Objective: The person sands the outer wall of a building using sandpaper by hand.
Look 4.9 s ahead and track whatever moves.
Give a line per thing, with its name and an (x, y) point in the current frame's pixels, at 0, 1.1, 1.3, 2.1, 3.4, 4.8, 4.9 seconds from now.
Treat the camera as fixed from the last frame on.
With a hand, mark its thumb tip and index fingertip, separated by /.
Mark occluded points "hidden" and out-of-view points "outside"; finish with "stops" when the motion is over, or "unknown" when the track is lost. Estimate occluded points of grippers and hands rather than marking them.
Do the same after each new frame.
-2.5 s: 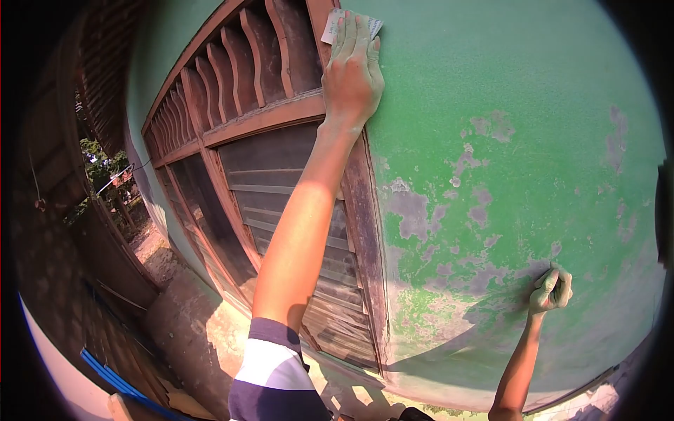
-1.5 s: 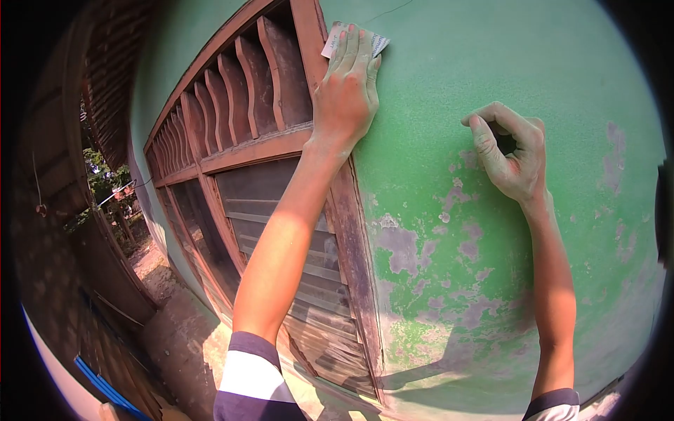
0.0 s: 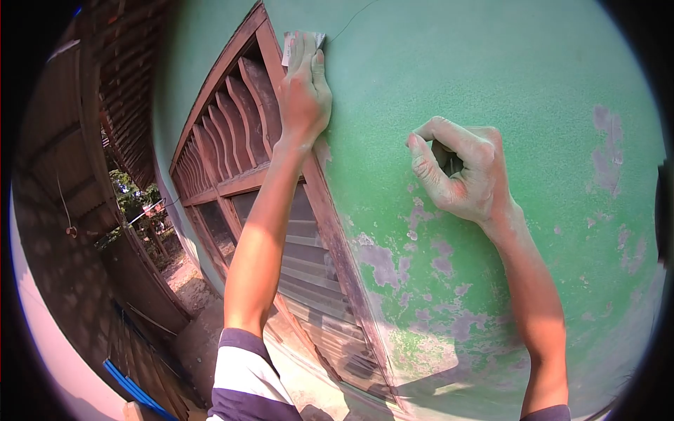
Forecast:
folded piece of sandpaper: (303, 47) (356, 102) (326, 44) (333, 38) (409, 232) (349, 144) (334, 123)
left hand: (319, 55)/(311, 36) (376, 125)/(364, 96) (341, 54)/(332, 42) (364, 38)/(344, 31) (426, 254)/(418, 224) (388, 262)/(371, 229) (388, 269)/(372, 237)
right hand: (414, 140)/(423, 152) (423, 141)/(428, 148) (423, 144)/(430, 151) (431, 172)/(439, 175) (422, 183)/(431, 182) (356, 163)/(338, 140) (343, 139)/(324, 118)

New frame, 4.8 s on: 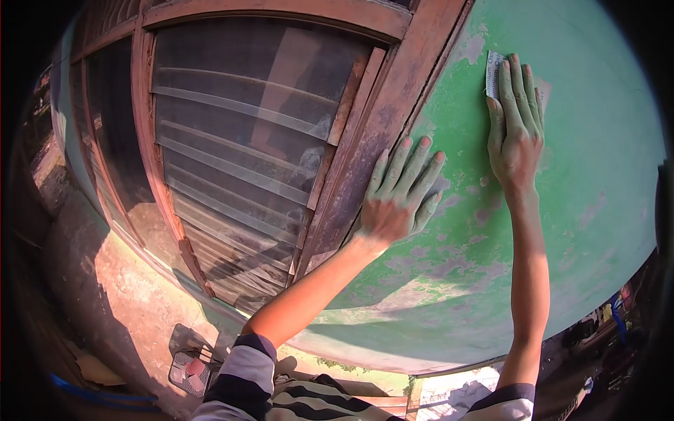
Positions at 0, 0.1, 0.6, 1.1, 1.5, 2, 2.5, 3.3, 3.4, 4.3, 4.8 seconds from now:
folded piece of sandpaper: (516, 80) (519, 54) (489, 59) (478, 86) (488, 86) (507, 58) (520, 47) (505, 63) (519, 45) (536, 65) (541, 100)
left hand: (438, 195)/(439, 152) (429, 201)/(429, 160) (412, 211)/(412, 173) (414, 137)/(425, 121) (446, 25)/outside (458, 37)/outside (462, 45)/outside (454, 31)/outside (454, 33)/outside (454, 33)/outside (454, 32)/outside
right hand: (497, 94)/(502, 62) (507, 67)/(509, 36) (479, 72)/(469, 45) (461, 104)/(455, 76) (460, 97)/(465, 64) (483, 70)/(486, 40) (490, 53)/(497, 25) (474, 68)/(482, 37) (488, 49)/(492, 20) (512, 70)/(521, 44) (517, 102)/(528, 76)

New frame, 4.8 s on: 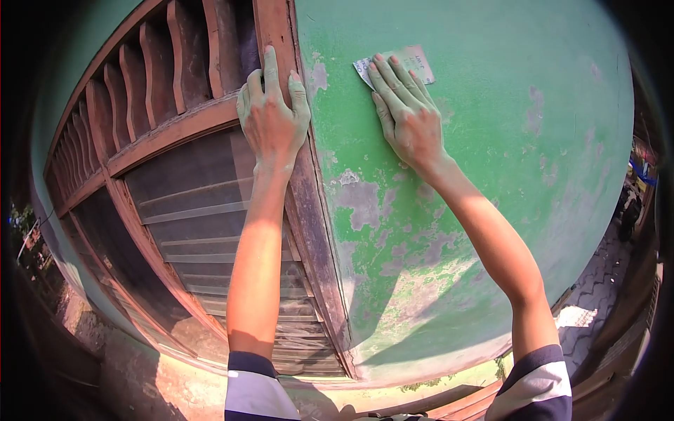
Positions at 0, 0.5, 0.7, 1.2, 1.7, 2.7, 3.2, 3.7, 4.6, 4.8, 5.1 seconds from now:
folded piece of sandpaper: (394, 68) (395, 18) (414, 105) (386, 16) (357, 9) (368, 11) (375, 18) (390, 9) outside (422, 15) outside
left hand: (296, 78)/(270, 50) (295, 72)/(268, 47) (301, 72)/(272, 47) (302, 71)/(257, 53) (309, 75)/(270, 49) (311, 77)/(265, 49) (312, 78)/(266, 50) (311, 78)/(266, 50) (306, 75)/(260, 51) (308, 77)/(265, 55) (315, 57)/(264, 46)
right hand: (376, 87)/(370, 60) (373, 38)/(371, 12) (396, 131)/(394, 103) (353, 33)/(358, 3) outside (345, 28)/(343, 6) (354, 37)/(351, 12) (367, 21)/outside outside (403, 30)/(400, 7) outside

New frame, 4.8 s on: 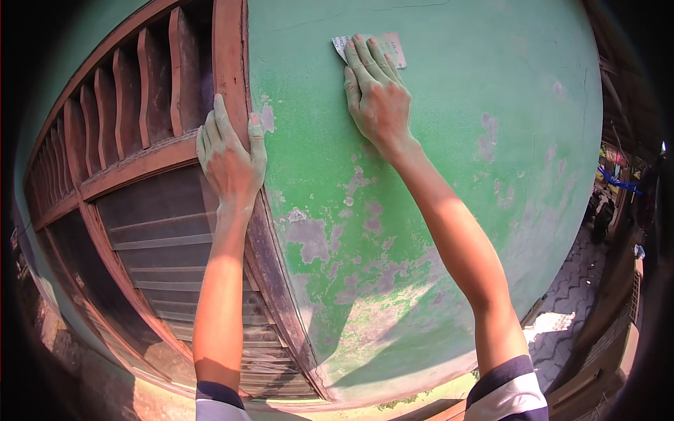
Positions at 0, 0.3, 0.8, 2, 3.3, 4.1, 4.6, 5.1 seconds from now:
folded piece of sandpaper: (370, 52) outside (403, 27) (281, 144) (284, 207) (313, 225) (319, 184) (311, 126)
left hand: (257, 120)/(218, 98) (265, 99)/(218, 88) (254, 92)/(211, 84) (241, 115)/(212, 93) (247, 130)/(207, 95) (269, 176)/(247, 143) (265, 184)/(251, 151) (274, 180)/(250, 148)
right hand: (349, 68)/(348, 44) (364, 5)/outside (371, 28)/(367, 9) (268, 176)/(259, 150) (275, 231)/(266, 205) (302, 240)/(299, 217) (309, 200)/(305, 175) (299, 142)/(295, 115)

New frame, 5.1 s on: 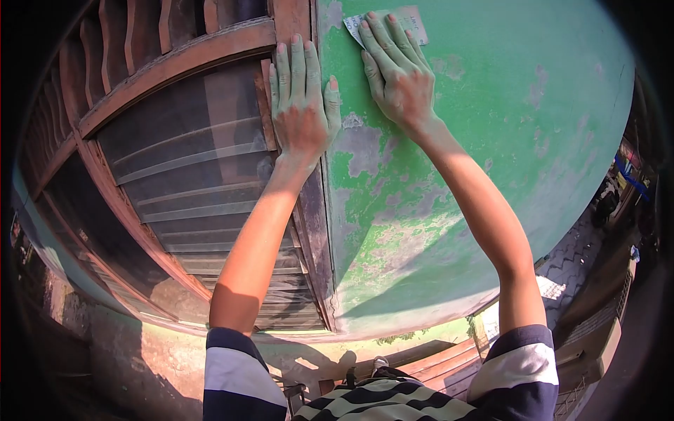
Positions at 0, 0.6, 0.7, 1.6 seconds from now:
right hand: (370, 42)/(368, 15) outside outside outside

